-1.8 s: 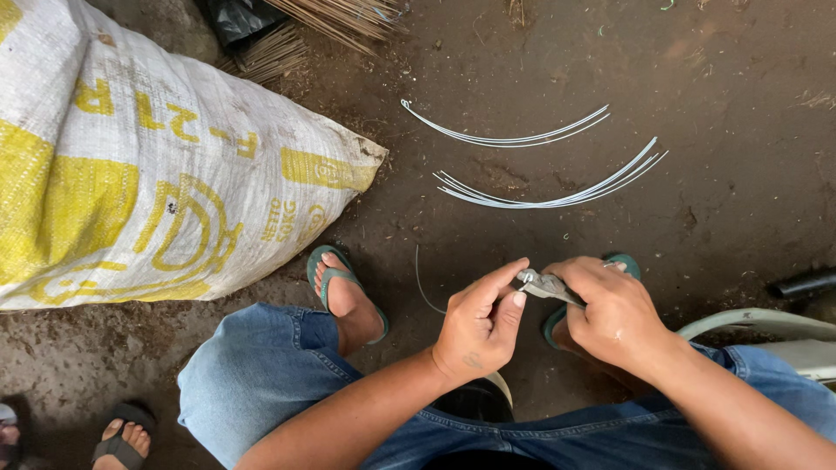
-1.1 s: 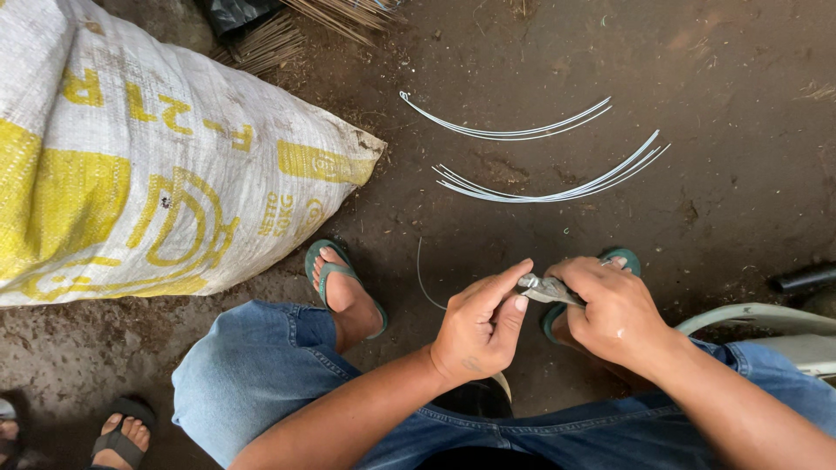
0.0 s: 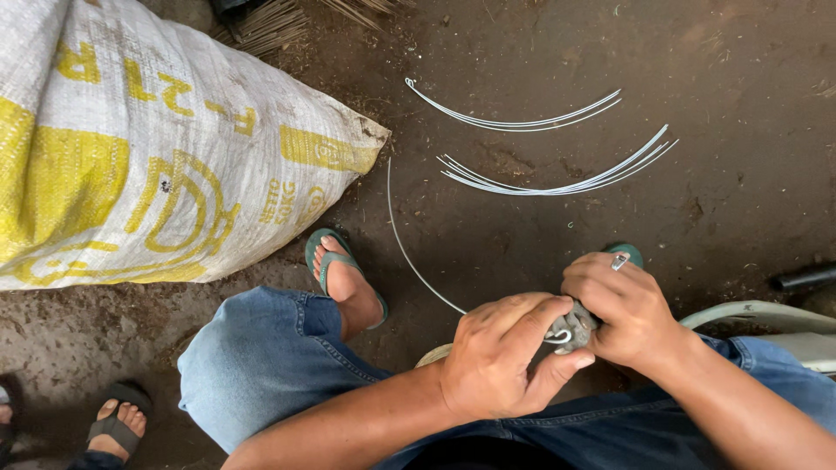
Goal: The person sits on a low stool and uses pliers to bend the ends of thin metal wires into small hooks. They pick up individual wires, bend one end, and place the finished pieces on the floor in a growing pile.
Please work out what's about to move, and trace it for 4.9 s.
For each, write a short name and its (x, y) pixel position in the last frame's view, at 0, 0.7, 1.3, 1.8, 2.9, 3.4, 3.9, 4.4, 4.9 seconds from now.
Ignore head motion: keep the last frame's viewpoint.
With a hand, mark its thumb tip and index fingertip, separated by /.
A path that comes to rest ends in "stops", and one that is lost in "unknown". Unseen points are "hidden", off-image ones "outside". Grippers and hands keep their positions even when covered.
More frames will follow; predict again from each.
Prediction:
metal slip-joint pliers: (580, 322) (584, 324) (584, 245) (641, 241) (663, 274) (692, 289) (656, 300) (634, 300) (628, 303)
thin curved metal wire: (439, 296) (568, 337) (459, 296) (420, 283) (485, 369) (409, 370) (372, 386) (352, 404) (377, 394)
left hand: (588, 359)/(564, 302) (597, 355)/(574, 301) (468, 191)/(474, 156) (204, 209)/(220, 153) (294, 364)/(267, 344) (632, 313)/(632, 271) (593, 301)/(613, 287) (581, 294)/(600, 261) (579, 306)/(603, 271)
right hand: (563, 309)/(568, 286) (564, 307)/(576, 289) (576, 281)/(554, 248) (615, 245)/(611, 232) (629, 264)/(635, 261) (652, 284)/(662, 294) (644, 331)/(626, 289) (651, 341)/(634, 285) (654, 337)/(640, 281)

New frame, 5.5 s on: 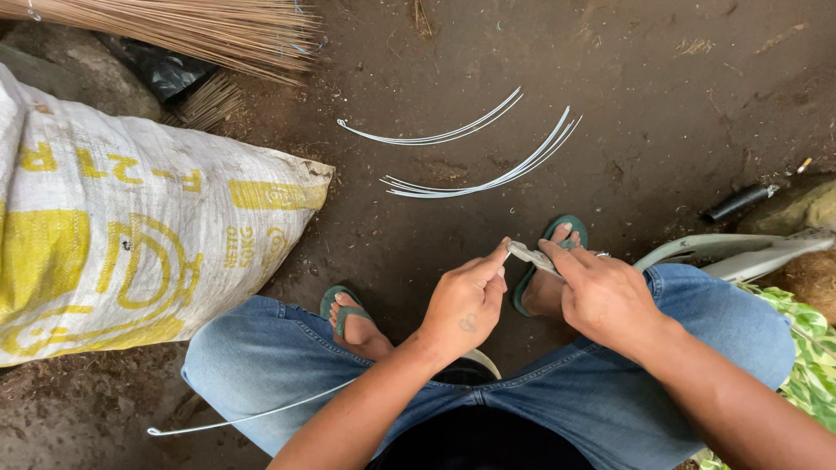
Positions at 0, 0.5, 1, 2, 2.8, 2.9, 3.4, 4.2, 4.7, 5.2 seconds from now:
metal slip-joint pliers: (542, 261) (541, 259) (539, 258) (534, 259) (566, 210) (550, 225) (520, 266) stops
thin curved metal wire: (350, 381) (352, 380) (349, 387) (291, 440) (340, 400) (248, 454) (278, 463) (281, 463) (283, 464) (292, 456)
left hand: (498, 274)/(511, 239) (499, 274)/(510, 238) (500, 270)/(508, 236) (488, 274)/(502, 239) (510, 247)/(519, 211) (502, 255)/(513, 225) (476, 285)/(487, 251) (479, 281)/(484, 249) (479, 277)/(483, 256) (480, 277)/(485, 260)
right hand: (573, 283)/(546, 240) (575, 280)/(546, 240) (571, 274)/(546, 241) (566, 273)/(538, 237) (591, 229)/(572, 217) (579, 243)/(574, 235) (550, 278)/(528, 256) (544, 280)/(517, 248) (545, 285)/(542, 275) (539, 286)/(540, 278)

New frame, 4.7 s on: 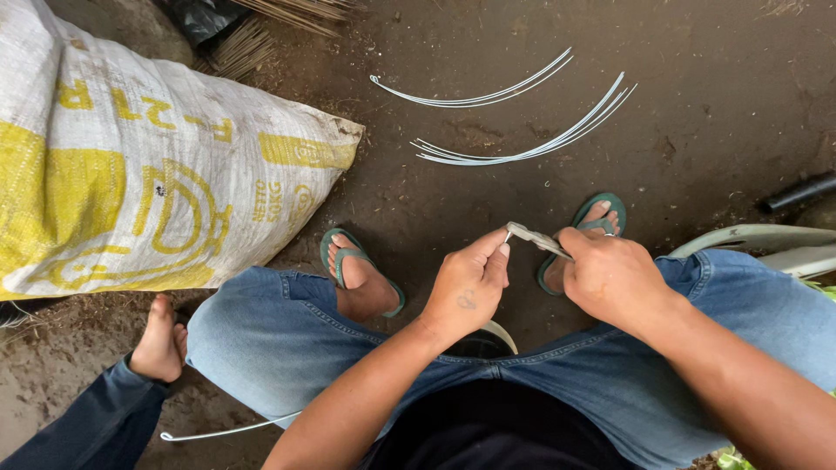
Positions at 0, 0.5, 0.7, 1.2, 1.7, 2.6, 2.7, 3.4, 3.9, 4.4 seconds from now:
metal slip-joint pliers: (546, 243) (546, 245) (547, 247) (533, 266) (530, 279) (539, 309) (539, 309) (528, 254) (535, 237) (581, 210)
thin curved metal wire: (298, 414) (307, 407) (314, 403) (309, 411) (320, 407) (351, 391) (351, 391) (285, 427) (302, 417) (360, 380)
left hand: (507, 248)/(513, 227) (507, 248)/(514, 231) (506, 249)/(514, 233) (493, 272)/(500, 255) (491, 283)/(499, 269) (498, 305)/(502, 298) (498, 304)/(502, 299) (456, 251)/(466, 231) (470, 255)/(465, 213) (523, 278)/(515, 238)
right hand: (576, 262)/(574, 251) (569, 262)/(572, 255) (568, 263)/(566, 255) (546, 280)/(538, 273) (548, 302)/(538, 305) (563, 345)/(556, 353) (563, 348)/(554, 354) (539, 295)/(506, 270) (536, 267)/(509, 251) (556, 228)/(555, 227)

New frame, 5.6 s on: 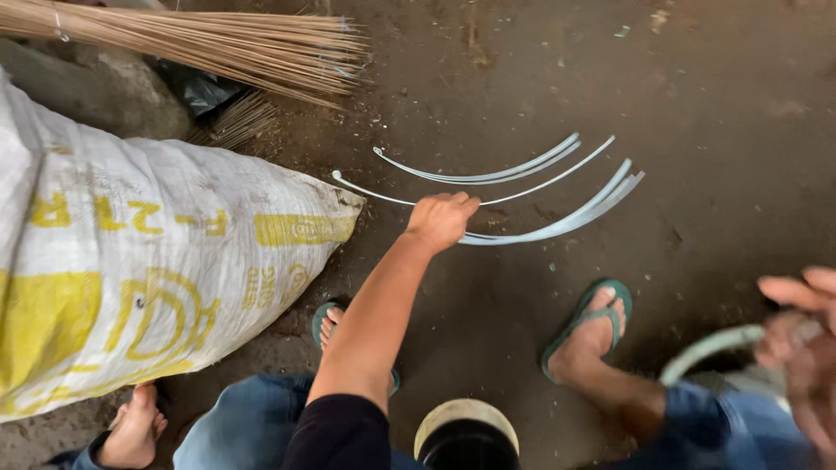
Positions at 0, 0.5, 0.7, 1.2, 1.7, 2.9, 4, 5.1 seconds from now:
metal slip-joint pliers: hidden hidden hidden hidden hidden (791, 390) (778, 276) (503, 354)
thin curved metal wire: (483, 204) (475, 187) (474, 183) (471, 184) (471, 184) (471, 184) (471, 184) hidden
thin curved metal wire: hidden hidden hidden hidden hidden hidden (484, 271) (472, 345)
left hand: (462, 216)/(474, 208) (460, 198)/(469, 193) (460, 197)/(471, 192) (499, 228)/(491, 224) (510, 248)/(510, 245) (503, 245)/(503, 246) (481, 276)/(480, 274) (468, 311)/(481, 292)
right hand: (803, 299)/(769, 277) (732, 306)/(705, 291) (737, 317)/(709, 302) (763, 368)/(732, 346) (766, 400)/(734, 370) (733, 419)/(714, 376) (740, 281)/(717, 263) (475, 368)/(475, 359)

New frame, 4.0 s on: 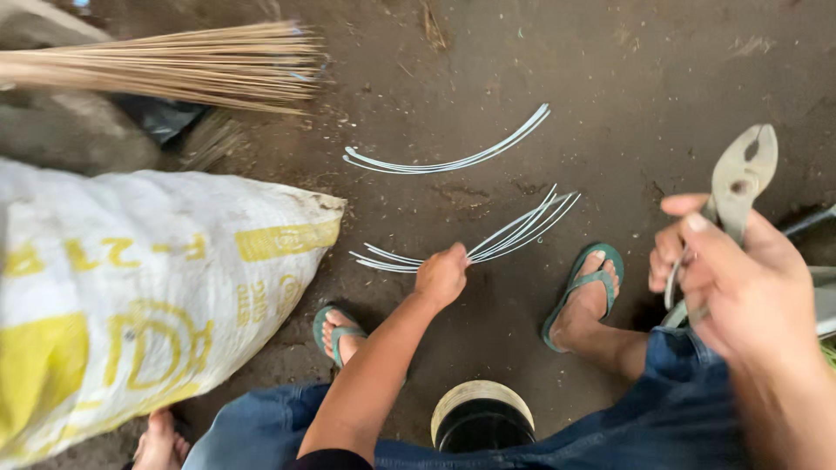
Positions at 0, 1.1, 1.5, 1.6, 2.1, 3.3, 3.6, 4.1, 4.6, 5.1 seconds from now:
metal slip-joint pliers: (729, 215) (482, 326) (540, 275) (518, 290) (534, 296) (522, 319) (521, 324) (517, 316) stops
thin curved metal wire: (468, 255) (450, 321) (416, 314) (426, 309) (423, 283) (458, 308) (476, 314) stops
left hand: (465, 260)/(464, 258) (439, 288)/(452, 268) (408, 273)/(394, 227) (421, 278)/(404, 226) (428, 293)/(434, 269) (459, 317)/(468, 299) (475, 324)/(483, 308) (473, 323)/(478, 301) stops
right hand: (695, 225)/(673, 211) (457, 343)/(456, 335) (523, 315)/(504, 276) (516, 326)/(490, 287) (542, 334)/(510, 293) (567, 353)/(518, 292) (567, 354)/(521, 295) (565, 339)/(523, 291) (564, 331)/(523, 292) (558, 327)/(523, 294)

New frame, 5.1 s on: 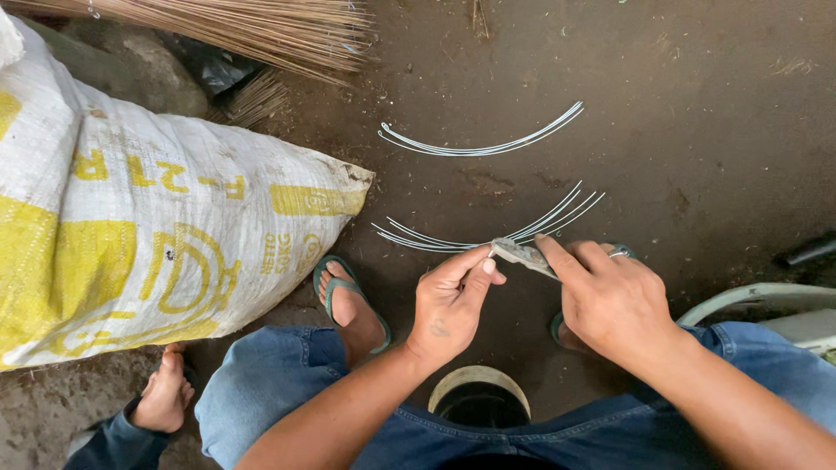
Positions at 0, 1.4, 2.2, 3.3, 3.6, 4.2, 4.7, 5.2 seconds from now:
metal slip-joint pliers: (532, 258) (538, 266) (543, 266) (540, 265) (538, 273) (528, 302) (533, 365) (543, 403)
thin curved metal wire: (490, 256) (492, 258) (401, 324) (390, 326) (394, 328) (391, 308) (370, 301) (377, 311)
left hand: (491, 268)/(495, 248) (491, 268)/(506, 247) (498, 269)/(510, 239) (496, 265)/(506, 237) (496, 267)/(506, 242) (491, 280)/(500, 261) (475, 344)/(492, 312) (479, 394)/(494, 356)
right hand: (573, 275)/(543, 237) (573, 284)/(561, 259) (569, 280)/(553, 260) (552, 279)/(541, 266) (550, 295)/(540, 292) (538, 340)/(518, 340) (542, 404)/(523, 406) (555, 441)/(538, 450)

